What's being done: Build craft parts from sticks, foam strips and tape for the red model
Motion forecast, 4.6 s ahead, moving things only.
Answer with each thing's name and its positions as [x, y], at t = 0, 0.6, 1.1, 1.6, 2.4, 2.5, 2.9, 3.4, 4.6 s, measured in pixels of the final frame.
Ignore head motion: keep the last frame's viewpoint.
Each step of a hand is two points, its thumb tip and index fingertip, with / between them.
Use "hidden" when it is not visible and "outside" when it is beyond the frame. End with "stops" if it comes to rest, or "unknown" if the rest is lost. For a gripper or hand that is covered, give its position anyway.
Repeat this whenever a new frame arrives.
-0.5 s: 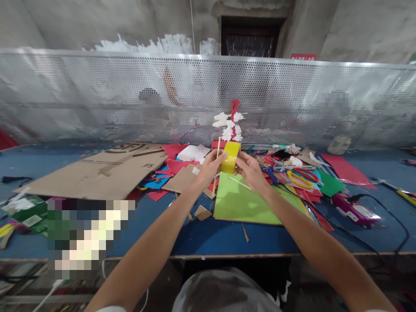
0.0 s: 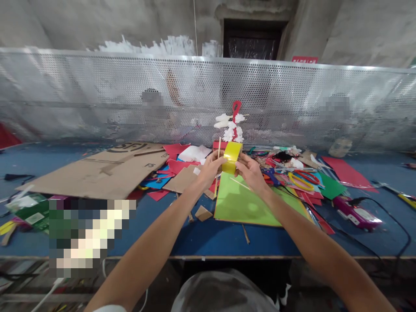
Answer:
left hand: [229, 161]/[225, 158] [229, 161]/[228, 158] [231, 157]/[230, 157] [232, 162]/[232, 152] [231, 158]/[228, 160] [230, 157]/[229, 157] [229, 157]/[230, 156] [226, 154]/[225, 158] [226, 156]/[224, 159]
right hand: [234, 163]/[231, 154] [236, 161]/[233, 159] [239, 157]/[237, 158] [240, 157]/[238, 159] [236, 160]/[234, 159] [233, 163]/[234, 158] [234, 162]/[235, 157] [231, 164]/[233, 158] [234, 162]/[238, 156]

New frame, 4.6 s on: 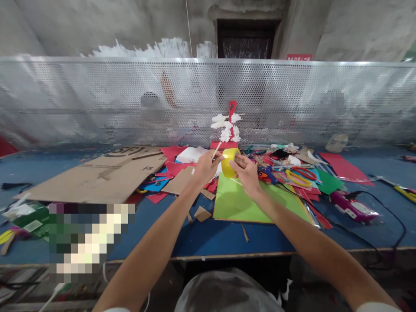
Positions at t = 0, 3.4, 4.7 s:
yellow tape roll: [230, 163] [215, 158] [215, 157]
thin wooden stick: [209, 161] [206, 137] [206, 137]
yellow and red scissors: [298, 178] [317, 159] [261, 157]
left hand: [222, 156]/[221, 159] [215, 136]/[217, 136] [215, 136]/[217, 136]
right hand: [231, 161]/[234, 156] [312, 157]/[317, 145] [250, 162]/[248, 148]

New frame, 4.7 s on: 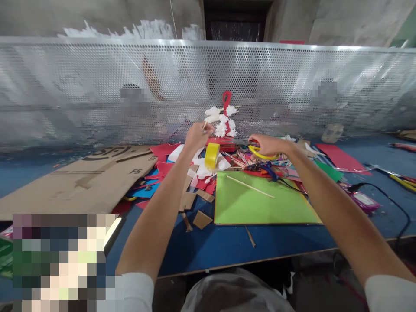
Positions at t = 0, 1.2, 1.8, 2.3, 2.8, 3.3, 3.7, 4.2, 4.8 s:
thin wooden stick: [201, 133] [207, 135] [219, 152] [208, 168] [202, 178] [204, 172] [199, 176] stops
left hand: [211, 132]/[213, 132] [220, 138]/[221, 138] [235, 155]/[237, 155] [228, 167]/[229, 165] [225, 177]/[223, 176] [230, 169]/[224, 172] [221, 166]/[217, 168] unknown
right hand: [250, 158]/[247, 143] [261, 157]/[257, 151] [236, 157]/[235, 156] [242, 173]/[242, 171] [235, 187]/[232, 178] [229, 179]/[235, 169] [230, 173]/[237, 166] [235, 172]/[239, 166] [234, 172]/[237, 163]

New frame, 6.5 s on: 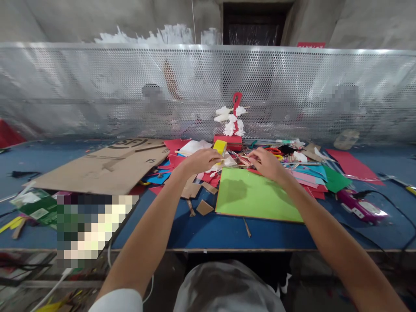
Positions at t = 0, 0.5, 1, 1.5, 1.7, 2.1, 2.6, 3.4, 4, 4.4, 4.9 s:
thin wooden stick: [256, 165] [254, 168] [253, 168] [253, 169] [253, 169] [253, 168] [252, 169] [252, 171] stops
left hand: [218, 160]/[222, 161] [221, 162]/[224, 163] [223, 162]/[226, 162] [224, 162]/[227, 163] [225, 162]/[227, 164] [225, 163]/[227, 165] [226, 165]/[228, 168] [226, 172]/[235, 172] [228, 171]/[237, 173] [228, 171]/[237, 172] [230, 172]/[239, 170]
right hand: [249, 159]/[247, 161] [244, 166]/[243, 163] [243, 166]/[242, 164] [243, 166]/[242, 164] [243, 166]/[242, 164] [243, 167]/[242, 162] [243, 168]/[241, 161] [241, 173]/[238, 168] [241, 172]/[239, 174] stops

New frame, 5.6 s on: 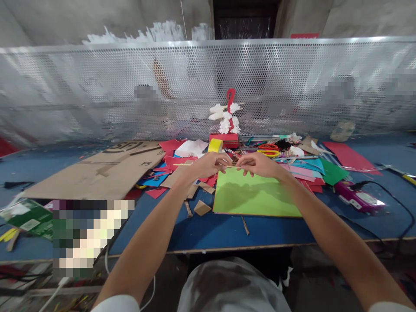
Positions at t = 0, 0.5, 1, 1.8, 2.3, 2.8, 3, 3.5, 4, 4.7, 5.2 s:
left hand: [222, 169]/[232, 167] [231, 169]/[233, 166] [234, 165]/[231, 166] [236, 168]/[233, 167] [236, 167]/[231, 168] [232, 170]/[231, 167] [228, 170]/[231, 164] [230, 171]/[231, 168] [235, 169]/[231, 170] [233, 171]/[232, 170] [231, 170]/[231, 169]

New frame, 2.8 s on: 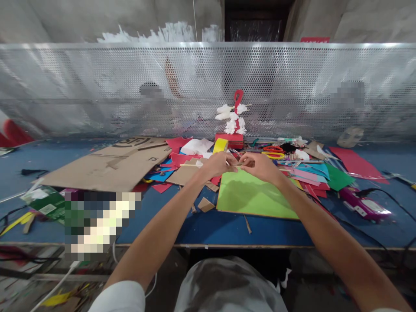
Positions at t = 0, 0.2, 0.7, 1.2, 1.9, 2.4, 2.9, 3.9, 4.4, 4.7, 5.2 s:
right hand: [242, 168]/[240, 165] [243, 168]/[241, 164] [243, 169]/[242, 164] [244, 169]/[242, 163] [242, 170]/[240, 166] [242, 169]/[239, 168] [242, 170]/[241, 170] [242, 170]/[241, 170] stops

